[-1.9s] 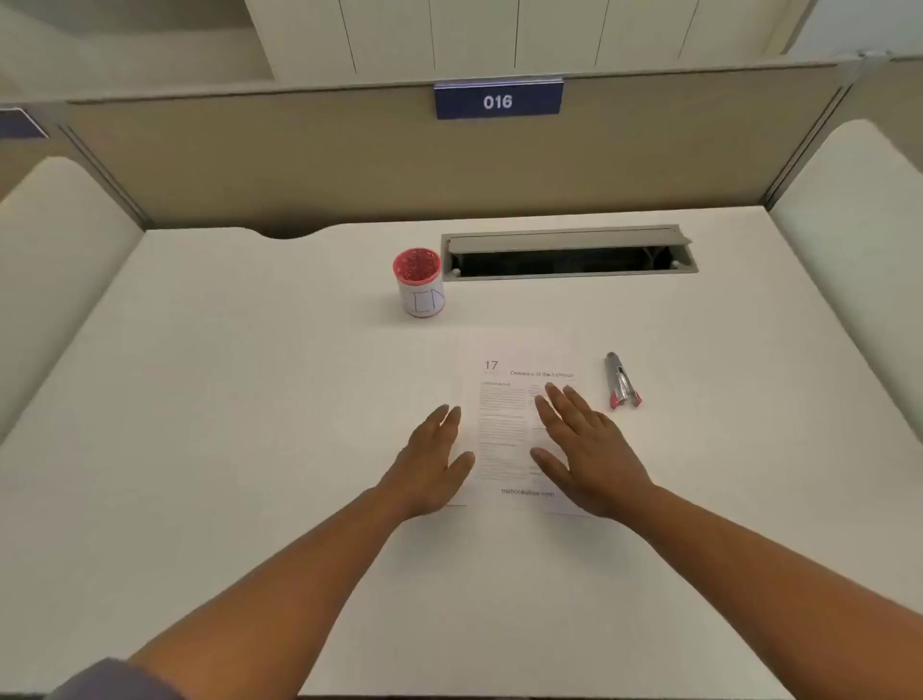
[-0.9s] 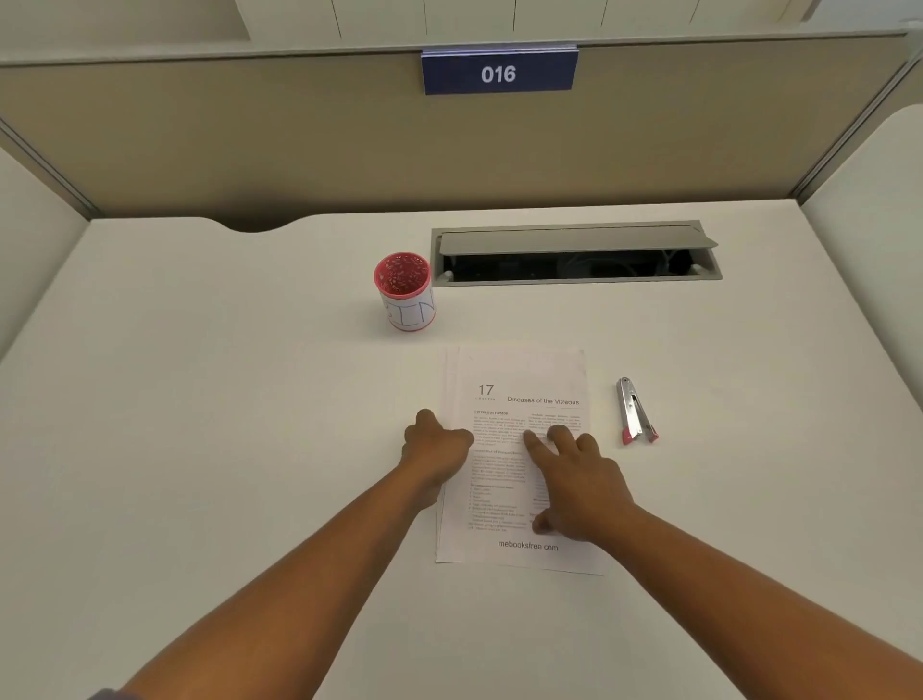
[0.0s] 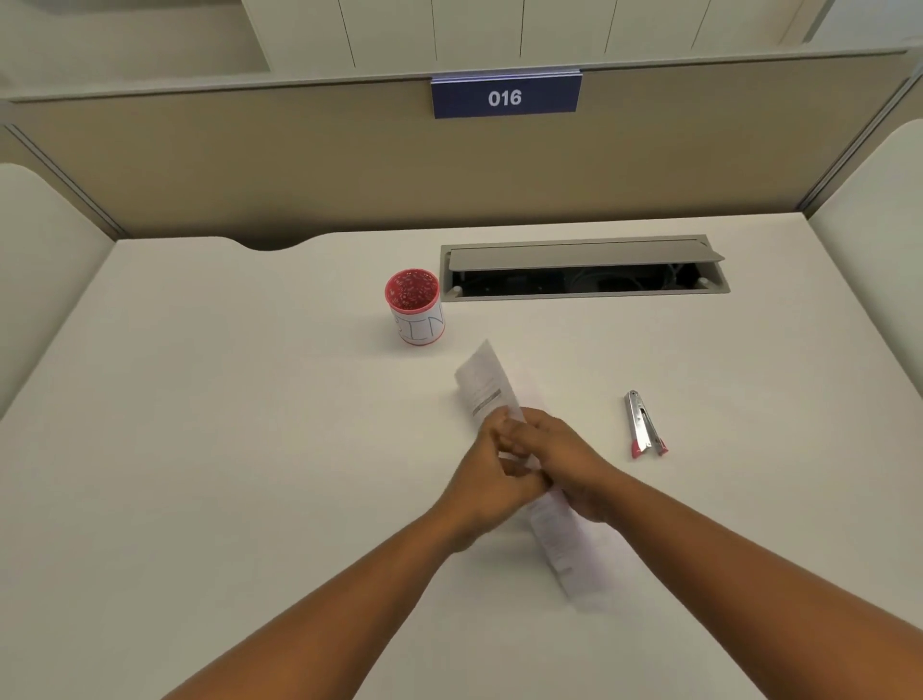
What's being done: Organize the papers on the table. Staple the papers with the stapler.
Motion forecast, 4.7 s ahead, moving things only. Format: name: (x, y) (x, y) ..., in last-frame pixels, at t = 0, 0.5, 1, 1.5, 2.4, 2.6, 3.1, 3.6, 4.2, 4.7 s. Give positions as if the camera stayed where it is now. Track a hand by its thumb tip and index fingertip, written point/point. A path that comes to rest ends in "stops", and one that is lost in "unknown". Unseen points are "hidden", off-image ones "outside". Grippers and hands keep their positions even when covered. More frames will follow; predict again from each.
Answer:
stack of printed papers: (537, 476) (550, 494) (533, 533) (521, 521) (526, 535) (526, 533) (525, 533) (528, 538) (517, 566) (519, 569)
small silver and pink stapler: (642, 424) (642, 424) (642, 424) (642, 424) (617, 411) (578, 404) (531, 431) (531, 434) (529, 441) (520, 443)
left hand: (550, 470)/(530, 411) (463, 401)/(466, 383) (470, 388)/(473, 395) (482, 394)/(483, 406) (482, 405)/(488, 419) (481, 404)/(485, 423) (487, 406)/(491, 424) (491, 413)/(494, 427) (498, 416)/(494, 436) (503, 421)/(495, 434)
right hand: (496, 420)/(488, 421) (531, 457)/(523, 443) (543, 465)/(526, 443) (545, 452)/(539, 442) (616, 426)/(619, 393) (567, 419)/(571, 383) (525, 441)/(514, 424) (525, 441)/(517, 426) (523, 446)/(512, 432) (517, 445)/(510, 444)

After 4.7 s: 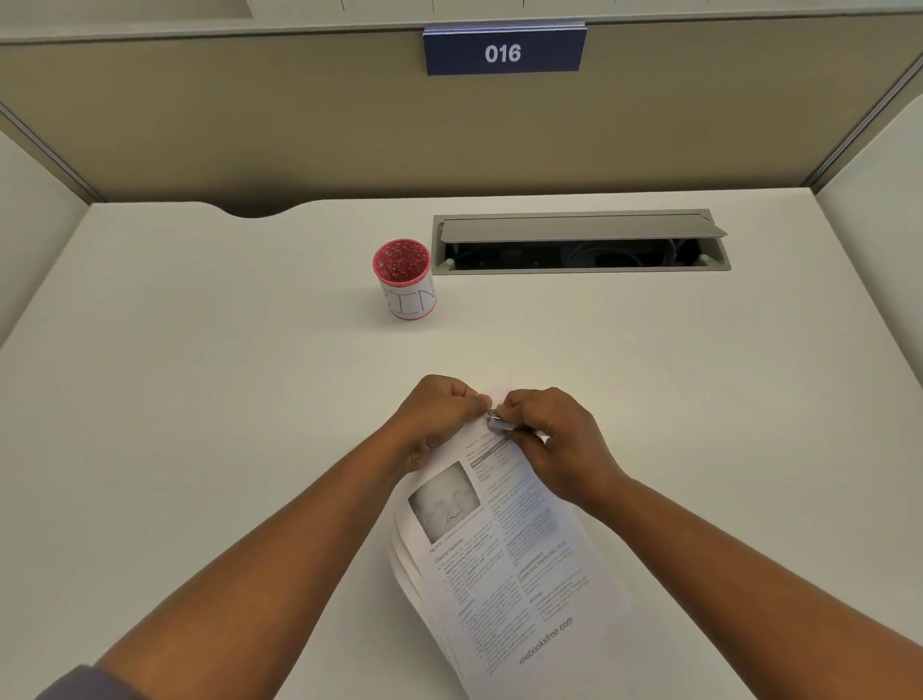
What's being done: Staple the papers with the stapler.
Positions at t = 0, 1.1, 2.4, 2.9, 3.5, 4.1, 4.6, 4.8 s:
stack of printed papers: (505, 548) (523, 537) (520, 540) (518, 541) (514, 548) (521, 551) stops
small silver and pink stapler: (509, 423) (525, 424) (525, 427) (520, 428) (520, 435) stops
left hand: (492, 400)/(484, 413) (486, 408)/(482, 423) (492, 418)/(484, 427) (489, 416)/(485, 424) (485, 417)/(484, 430) (487, 423)/(485, 434) (494, 420)/(483, 435) (493, 420)/(477, 433)
right hand: (505, 425)/(499, 423) (516, 429)/(505, 414) (515, 433)/(506, 417) (518, 432)/(504, 420) (514, 441)/(504, 429) (520, 447)/(504, 431) (510, 447)/(500, 427) (507, 444)/(502, 431)

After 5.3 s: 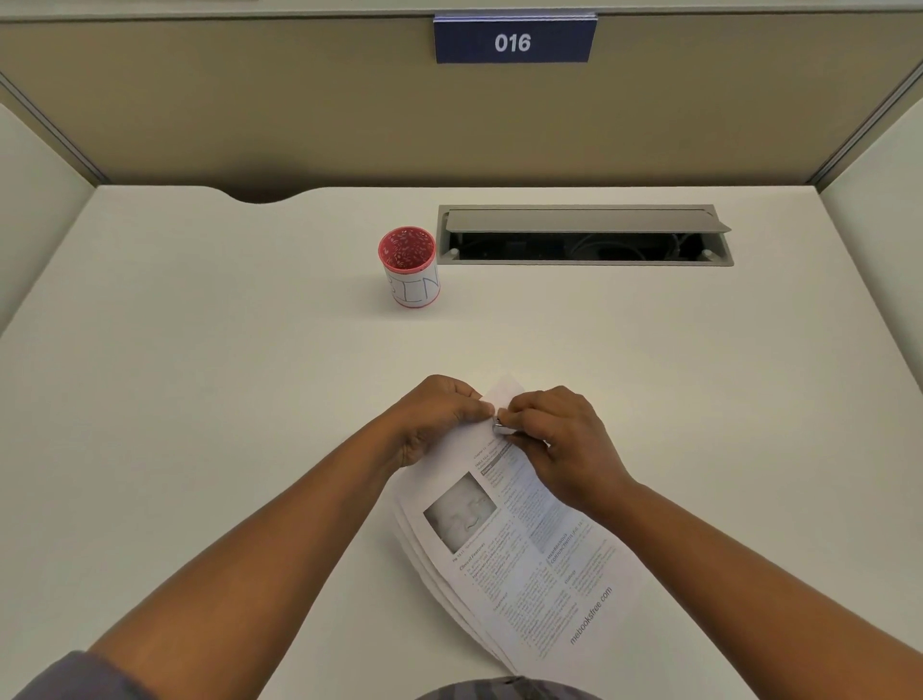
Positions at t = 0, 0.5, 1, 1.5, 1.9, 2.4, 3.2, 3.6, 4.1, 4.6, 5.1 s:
small silver and pink stapler: (508, 427) (532, 425) (530, 427) (524, 425) (508, 423) (525, 427) (502, 438) (503, 437) (520, 430) (532, 433) (520, 430)

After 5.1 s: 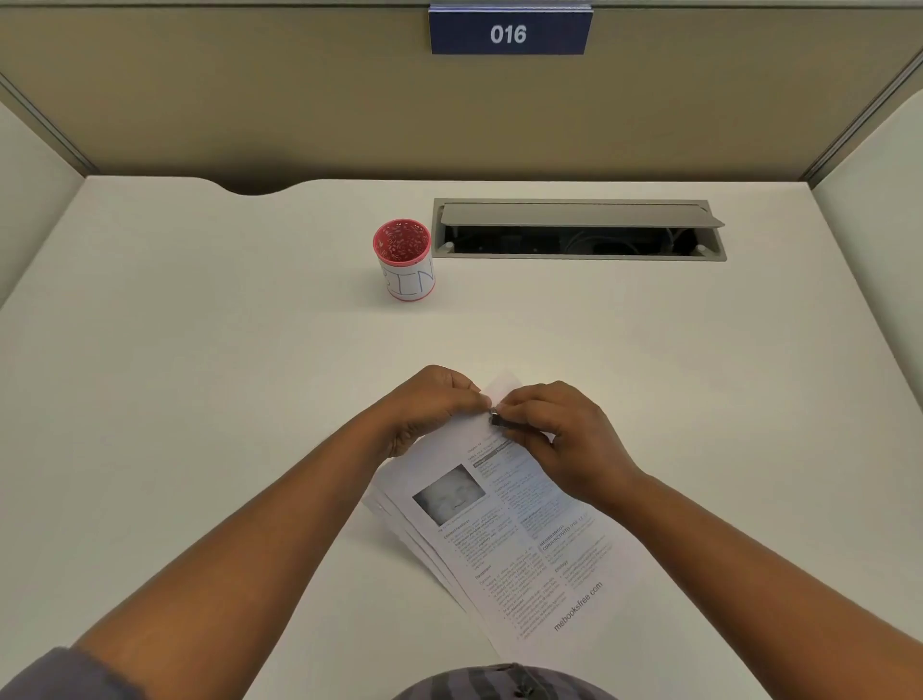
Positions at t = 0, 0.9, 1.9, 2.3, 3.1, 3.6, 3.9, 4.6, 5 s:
stack of printed papers: (505, 525) (501, 529) (509, 521) (504, 529) (506, 544) stops
small silver and pink stapler: (513, 421) (519, 421) (529, 418) (523, 422) (520, 432) (526, 428) (528, 433) (521, 443) (523, 440)
left hand: (490, 403)/(483, 418) (490, 397)/(480, 416) (486, 405)/(488, 414) (488, 410)/(486, 420) (488, 422)/(488, 432) (490, 421)/(492, 428) (491, 421)/(494, 429) (493, 431)/(486, 443) (490, 429)/(489, 437)
right hand: (509, 429)/(500, 415) (512, 427)/(505, 412) (517, 425)/(510, 412) (514, 427)/(508, 421) (506, 437)/(507, 425) (510, 435)/(514, 421) (518, 443)/(509, 426) (510, 447)/(504, 436) (505, 443)/(504, 431)

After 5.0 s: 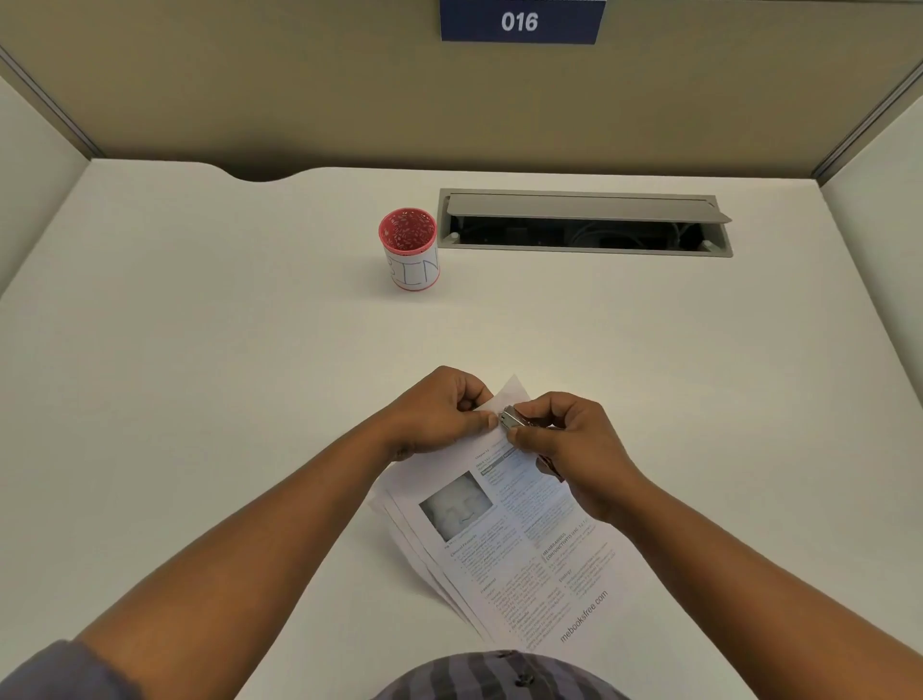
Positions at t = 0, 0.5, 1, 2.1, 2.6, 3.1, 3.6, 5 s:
stack of printed papers: (512, 531) (510, 529) (514, 526) (510, 520) (510, 522) (510, 523) (504, 519) (554, 399)
small silver and pink stapler: (526, 430) (530, 424) (530, 422) (533, 416) (538, 423) (536, 430) (574, 394) (507, 472)
left hand: (493, 419)/(492, 426) (494, 413)/(495, 423) (494, 412)/(495, 422) (496, 410)/(497, 417) (497, 412)/(497, 418) (494, 410)/(490, 418) (488, 404)/(497, 405) (462, 409)/(470, 384)
right hand: (509, 432)/(508, 421) (518, 440)/(510, 418) (519, 430)/(512, 407) (520, 422)/(518, 405) (523, 420)/(522, 411) (519, 421)/(520, 412) (548, 406)/(558, 373) (529, 466)/(518, 466)

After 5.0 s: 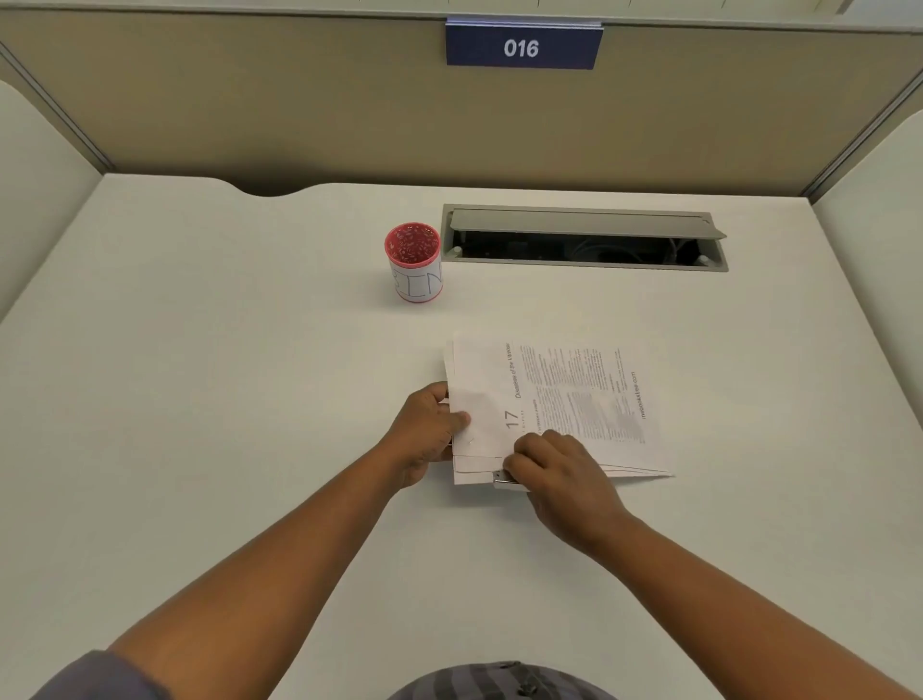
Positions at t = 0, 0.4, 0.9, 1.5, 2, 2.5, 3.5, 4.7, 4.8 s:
stack of printed papers: (555, 408) (568, 411) (570, 412) (572, 411) (569, 400) (575, 410) stops
small silver and pink stapler: (509, 481) (519, 477) (518, 461) (517, 459) (514, 453) (517, 456) (518, 450) (547, 416) (550, 407)
left hand: (466, 418)/(473, 393) (477, 448)/(477, 424) (482, 451)/(479, 423) (485, 449)/(482, 424) (490, 447)/(488, 425) (485, 445)/(493, 431) (476, 442)/(471, 432) (471, 431)/(484, 423) (469, 434)/(481, 424)
right hand: (532, 474)/(521, 474) (521, 486)/(520, 475) (515, 475)/(507, 453) (514, 472)/(508, 456) (513, 465)/(496, 435) (523, 469)/(499, 436) (514, 465)/(498, 436) (548, 428)/(542, 399) (562, 426)/(548, 396)

